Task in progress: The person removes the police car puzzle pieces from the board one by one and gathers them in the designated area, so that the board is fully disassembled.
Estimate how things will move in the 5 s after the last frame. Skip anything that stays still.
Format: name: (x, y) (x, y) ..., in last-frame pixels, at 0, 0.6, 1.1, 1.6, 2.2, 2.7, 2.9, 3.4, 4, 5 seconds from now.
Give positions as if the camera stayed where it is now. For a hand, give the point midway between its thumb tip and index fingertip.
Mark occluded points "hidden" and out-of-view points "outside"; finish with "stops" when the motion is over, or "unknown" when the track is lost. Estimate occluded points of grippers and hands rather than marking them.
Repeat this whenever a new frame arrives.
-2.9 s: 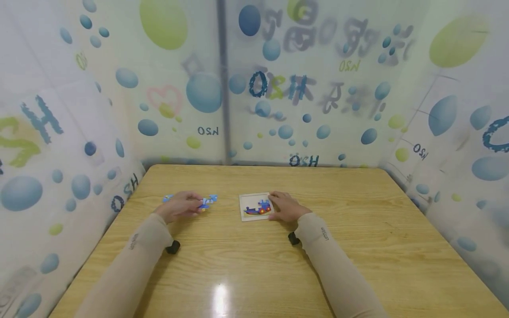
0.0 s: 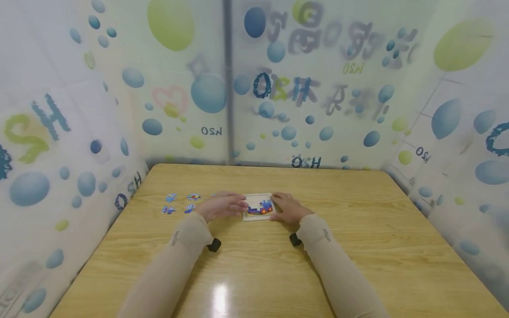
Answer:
blue jigsaw piece: (266, 205) (266, 205) (266, 205) (266, 205) (268, 204) (269, 203) (268, 203) (262, 201) (245, 204) (215, 209)
left hand: (239, 199) (249, 198) (254, 197) (262, 199) (261, 201) (263, 201) (262, 201) (255, 199) (238, 201) (208, 207)

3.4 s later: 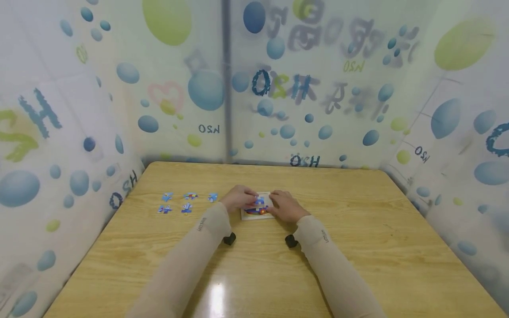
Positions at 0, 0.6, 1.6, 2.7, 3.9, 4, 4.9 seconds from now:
blue jigsaw piece: (260, 201) (243, 204) (212, 208) (213, 210) hidden hidden (210, 209)
left hand: (253, 198) (236, 201) (206, 206) (206, 209) (238, 210) (241, 212) (246, 213)

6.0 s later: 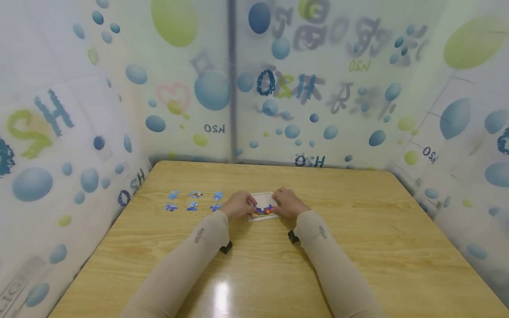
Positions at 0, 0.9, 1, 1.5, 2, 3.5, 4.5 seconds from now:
dark blue corner jigsaw piece: (258, 210) (257, 210) (257, 210) (246, 208) (235, 209) (201, 208) (170, 217)
left hand: (252, 208) (251, 208) (251, 208) (241, 204) (230, 204) (197, 204) (164, 216)

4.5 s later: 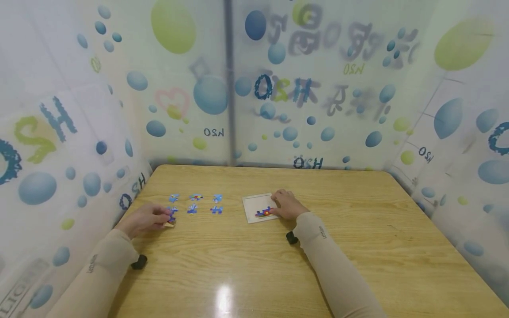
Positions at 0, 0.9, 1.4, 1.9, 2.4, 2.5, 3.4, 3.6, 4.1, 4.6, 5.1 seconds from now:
left hand: (165, 218) (156, 222) (154, 220) (155, 213) (174, 209) (178, 209) (224, 206) (232, 203) (247, 205) (256, 212) (258, 210)

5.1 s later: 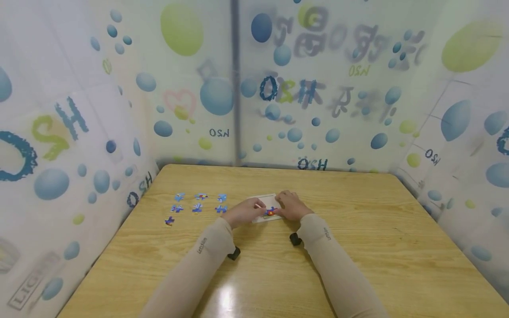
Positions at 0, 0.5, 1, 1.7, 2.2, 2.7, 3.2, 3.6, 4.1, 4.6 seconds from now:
blue, red and yellow jigsaw piece: (267, 213) (267, 211) (267, 213) (260, 205) (253, 205) (243, 203) (233, 202) (221, 203) (214, 208) (206, 215)
left hand: (262, 209) (262, 208) (261, 211) (253, 205) (247, 203) (235, 201) (225, 199) (214, 200) (206, 205) (199, 213)

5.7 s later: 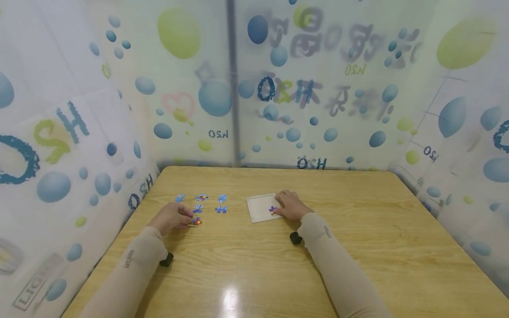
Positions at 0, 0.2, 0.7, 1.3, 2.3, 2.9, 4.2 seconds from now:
left hand: (187, 220) (186, 220) (184, 219) (203, 213) (257, 207) (260, 207) (266, 203)

